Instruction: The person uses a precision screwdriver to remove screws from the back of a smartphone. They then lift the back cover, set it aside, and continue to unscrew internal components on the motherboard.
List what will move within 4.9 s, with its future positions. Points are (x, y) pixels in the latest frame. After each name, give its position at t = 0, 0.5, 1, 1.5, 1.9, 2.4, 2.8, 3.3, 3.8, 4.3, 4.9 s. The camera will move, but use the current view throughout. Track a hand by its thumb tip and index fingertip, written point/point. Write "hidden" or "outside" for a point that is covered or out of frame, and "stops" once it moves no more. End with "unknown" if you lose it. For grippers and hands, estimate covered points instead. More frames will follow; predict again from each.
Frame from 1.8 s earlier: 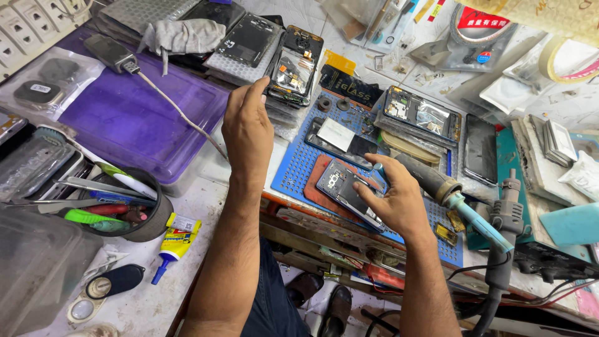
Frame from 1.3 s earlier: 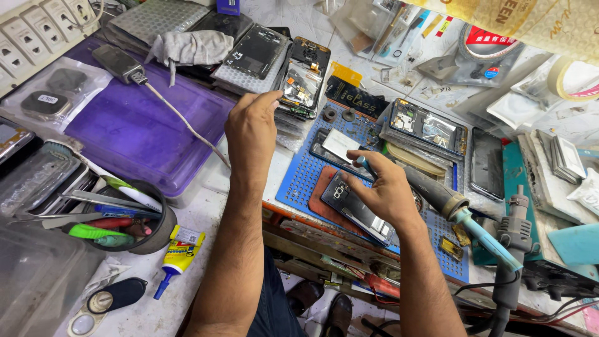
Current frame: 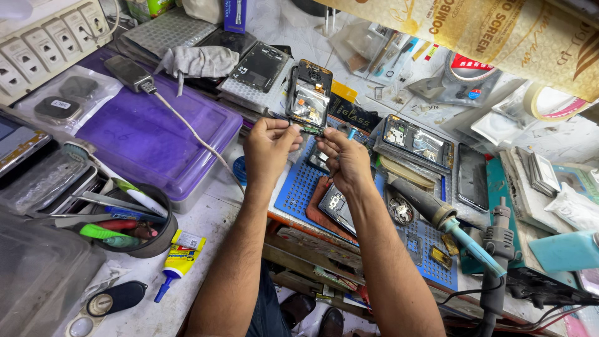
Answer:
teal precision screwdriver: (351, 136) (354, 136) (358, 132) (350, 136) (351, 135) (355, 136) (359, 139) (386, 162) (363, 139) (362, 140) (340, 260)
bunch of phone frames and circuit parts: (310, 96) (308, 100) (306, 98) (307, 97) (308, 98) (310, 99) (310, 92) (309, 85) (313, 77) (311, 95) (307, 92)
gray back panel with white sticker: hidden hidden hidden hidden hidden (318, 128) (320, 117) (341, 123) (325, 110) hidden hidden
left hand: (295, 125)/(288, 125) (295, 129)/(289, 128) (287, 124)/(295, 126) (288, 123)/(281, 125) (289, 121)/(274, 122) (291, 119)/(285, 119) (290, 113)/(293, 110) (291, 101)/(293, 100) (293, 99)/(296, 96) (295, 121)/(287, 117) (265, 104)/(253, 110)
right hand: (329, 131)/(327, 131) (331, 134)/(328, 135) (332, 129)/(331, 130) (327, 134)/(325, 130) (329, 133)/(326, 130) (332, 133)/(330, 128) (338, 136)/(333, 131) (364, 157)/(360, 149) (340, 136)/(337, 128) (341, 134)/(337, 131) (317, 260)/(312, 253)

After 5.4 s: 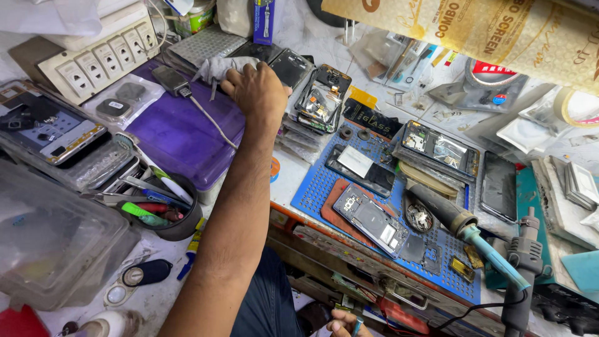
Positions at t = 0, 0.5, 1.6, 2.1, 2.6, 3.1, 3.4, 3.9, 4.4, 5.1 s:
teal precision screwdriver: (356, 329) hidden outside outside (352, 313) (330, 303) (330, 308) (370, 210) (331, 185) (345, 189)
black phone back cover: (288, 71) (257, 46) (298, 199) (294, 190) (295, 188) (288, 189) (256, 167) (221, 143) stops
left hand: (287, 91)/(264, 75) (262, 68)/(246, 45) (292, 225)/(275, 210) (304, 228)/(266, 201) (302, 226)/(283, 202) (299, 221)/(292, 213) (273, 210)/(265, 205) (267, 185)/(261, 179) (300, 184)/(307, 173) (316, 200)/(314, 191)
right hand: (332, 320)/(334, 311) (337, 320)/(339, 310) outside outside/(323, 333) (355, 319)/(358, 307) (333, 309)/(337, 295) (334, 311)/(337, 297) (371, 216)/(399, 210) (333, 190)/(351, 179) (351, 192)/(372, 183)

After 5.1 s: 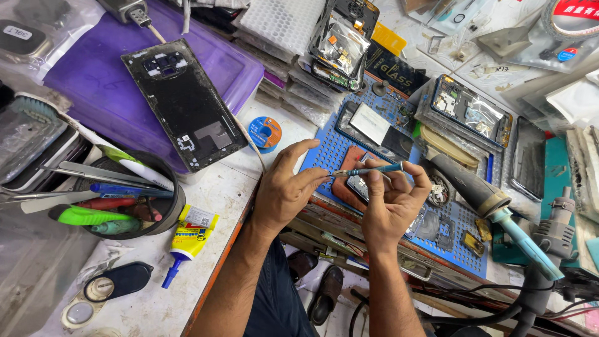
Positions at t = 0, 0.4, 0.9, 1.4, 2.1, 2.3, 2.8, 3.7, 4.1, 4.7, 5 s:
teal precision screwdriver: (367, 169) (365, 174) (357, 177) (383, 175) stops
left hand: (326, 181)/(324, 170) (328, 184)/(319, 176) (329, 185)/(321, 177) (337, 202)/(330, 158) (337, 200)/(329, 153) (337, 200)/(329, 153) (339, 199)/(338, 160) (343, 200)/(314, 131) (339, 200)/(310, 132) stops
right hand: (375, 174)/(405, 163) (371, 180)/(402, 169) (358, 185)/(386, 177) (389, 180)/(415, 165) (377, 177)/(412, 164) (378, 177)/(411, 163) (377, 179)/(405, 166) stops

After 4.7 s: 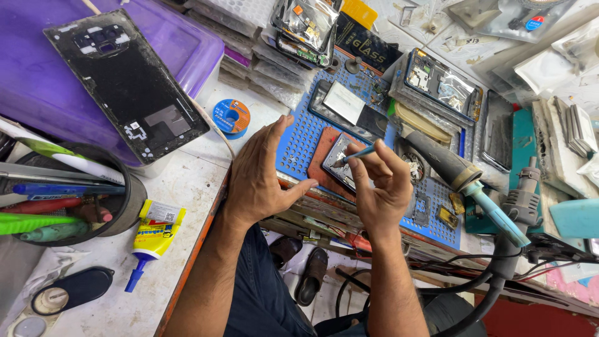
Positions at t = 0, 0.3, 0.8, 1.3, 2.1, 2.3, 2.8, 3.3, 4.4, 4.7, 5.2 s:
teal precision screwdriver: (358, 154) (357, 155) (333, 159) (334, 155) (346, 157) (352, 162) (342, 164) (338, 165) (370, 168) (372, 165) hidden
left hand: (314, 187)/(279, 115) (313, 186)/(281, 116) (313, 184)/(282, 119) (306, 177)/(293, 131) (304, 171)/(301, 161) (305, 169)/(296, 160) (305, 173)/(296, 162) (308, 175)/(303, 164) (329, 202)/(331, 165) (329, 202)/(331, 163) (353, 186)/(364, 151)
right hand: (351, 163)/(379, 145) (349, 163)/(380, 147) (332, 169)/(364, 153) (337, 162)/(369, 147) (351, 162)/(384, 145) (353, 168)/(389, 156) (342, 171)/(375, 158) (337, 173)/(368, 162) (361, 171)/(393, 157) (359, 170)/(392, 155) (385, 165)/(420, 150)

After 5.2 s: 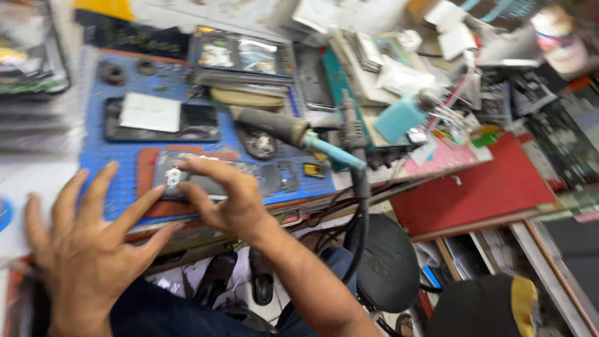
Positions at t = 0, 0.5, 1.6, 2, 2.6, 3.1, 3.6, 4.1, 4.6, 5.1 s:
teal precision screwdriver: hidden hidden hidden hidden (129, 209) (152, 203) (157, 216) (151, 219) (142, 212) (137, 212)
left hand: (171, 227)/(155, 190) (168, 246)/(159, 211) (186, 261)/(162, 224) (189, 262)/(163, 224) (141, 247)/(39, 216) (125, 238)/(85, 222) (129, 241)/(105, 245) (129, 243)/(105, 246) (86, 244)/(74, 228) (89, 243)/(77, 227)
right hand: (187, 190)/(196, 164) (198, 214)/(205, 192) (194, 217)/(201, 190) (193, 219)/(195, 194) (136, 217)/(152, 183) (156, 213)/(176, 184) (161, 226)/(178, 201) (156, 228)/(173, 201) (150, 219)/(163, 192) (145, 220)/(159, 193)

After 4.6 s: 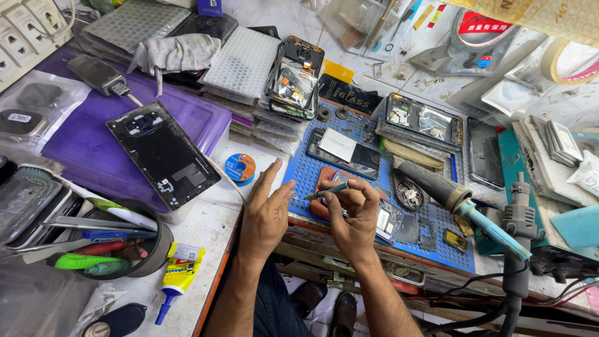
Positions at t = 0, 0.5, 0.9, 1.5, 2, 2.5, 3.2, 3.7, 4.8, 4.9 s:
teal precision screwdriver: (328, 190) (327, 189) (355, 183) (347, 186) (354, 188) (326, 185) (335, 185) (337, 183) (329, 193) (327, 191)
left hand: (292, 194)/(291, 181) (293, 194)/(293, 182) (304, 204)/(300, 193) (304, 204)/(301, 192) (305, 205)/(305, 194) (283, 187)/(283, 168) (303, 200)/(299, 182) (305, 200)/(299, 191) stops
right hand: (329, 198)/(349, 182) (326, 197)/(347, 182) (357, 184)/(385, 173) (350, 189)/(373, 176) (355, 191)/(381, 181) (325, 191)/(347, 177) (339, 189)/(363, 177) (342, 185)/(366, 172) (326, 199)/(350, 185) (325, 199)/(348, 183)

